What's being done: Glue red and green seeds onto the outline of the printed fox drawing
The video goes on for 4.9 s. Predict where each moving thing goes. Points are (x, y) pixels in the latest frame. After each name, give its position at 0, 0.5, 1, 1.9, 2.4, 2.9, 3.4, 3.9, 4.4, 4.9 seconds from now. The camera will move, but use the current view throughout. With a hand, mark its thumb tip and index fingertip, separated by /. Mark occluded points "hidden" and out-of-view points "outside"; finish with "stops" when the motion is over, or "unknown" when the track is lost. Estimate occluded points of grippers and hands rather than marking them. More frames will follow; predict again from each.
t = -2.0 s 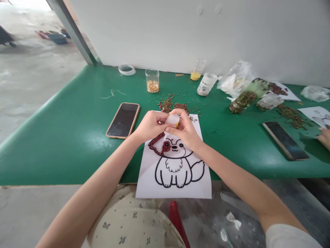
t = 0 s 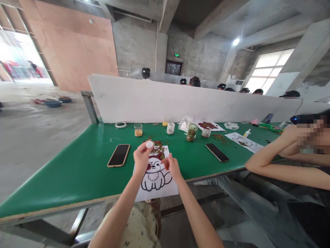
small white glue bottle with yellow label: (150, 145) (160, 160) (178, 154) (175, 147) (176, 143) (176, 141) (174, 138) stops
left hand: (152, 147)/(151, 143) (156, 160)/(164, 157) (149, 162)/(150, 154) (132, 151)/(135, 146) (131, 154)/(134, 149) (135, 156)/(141, 154) stops
right hand: (171, 152)/(162, 164) (162, 155)/(159, 158) (175, 156)/(178, 154) (172, 151)/(174, 148) (173, 147)/(175, 144) (173, 145)/(176, 141) (174, 143)/(177, 139) (173, 140)/(178, 137) (173, 137)/(175, 136) (173, 134)/(178, 129)

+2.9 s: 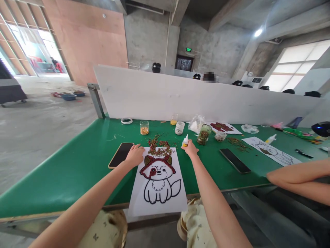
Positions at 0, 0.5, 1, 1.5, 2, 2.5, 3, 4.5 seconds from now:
right hand: (182, 147)/(186, 142) (184, 145)/(187, 140) (183, 141)/(189, 138) (182, 138)/(185, 136) (183, 134)/(189, 129) (174, 148)/(167, 147) (172, 146)/(169, 148) (163, 168)/(161, 166)

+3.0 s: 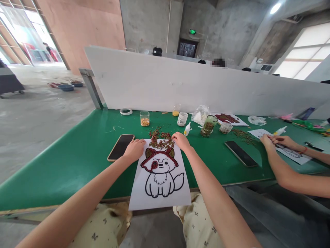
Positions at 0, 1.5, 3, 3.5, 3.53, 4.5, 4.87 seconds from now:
right hand: (174, 138)/(171, 140) (164, 161)/(162, 159) (162, 161)/(156, 161) (162, 162)/(156, 162) (162, 162)/(156, 162) (173, 138)/(172, 139) (168, 138)/(168, 140)

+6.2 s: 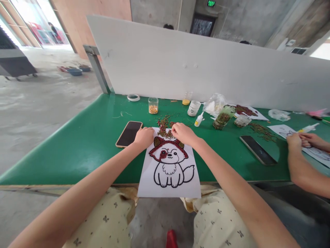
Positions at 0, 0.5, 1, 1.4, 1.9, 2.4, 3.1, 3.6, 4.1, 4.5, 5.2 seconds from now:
right hand: (173, 132)/(173, 134) (170, 150)/(171, 151) (167, 149)/(168, 150) (167, 148)/(168, 149) (167, 149)/(167, 150) (167, 149)/(167, 151) (168, 147)/(168, 149) (192, 131)/(188, 132) (196, 133)/(191, 132) (195, 133)/(191, 129) (193, 132)/(192, 134)

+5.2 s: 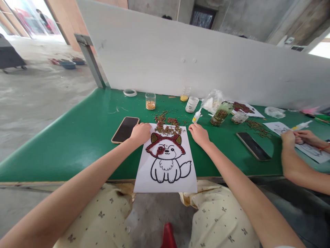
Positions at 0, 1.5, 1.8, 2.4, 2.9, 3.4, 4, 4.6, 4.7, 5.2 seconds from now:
right hand: (190, 129)/(189, 131) (167, 144)/(166, 145) (166, 144)/(165, 146) (165, 143)/(163, 146) (167, 143)/(164, 147) (166, 144)/(164, 147) (168, 140)/(167, 142) (189, 131)/(182, 127) (189, 131)/(182, 127) (183, 131)/(176, 126)

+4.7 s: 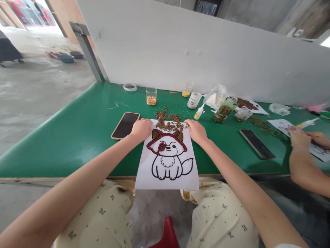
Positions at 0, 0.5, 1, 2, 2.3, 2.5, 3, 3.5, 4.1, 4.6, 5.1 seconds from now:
right hand: (191, 127)/(183, 123) (184, 127)/(178, 122) (173, 122)/(171, 122) (168, 121)/(169, 123) (168, 123)/(168, 124) (165, 132)/(166, 133) (165, 139)/(165, 141) (164, 140)/(164, 143) stops

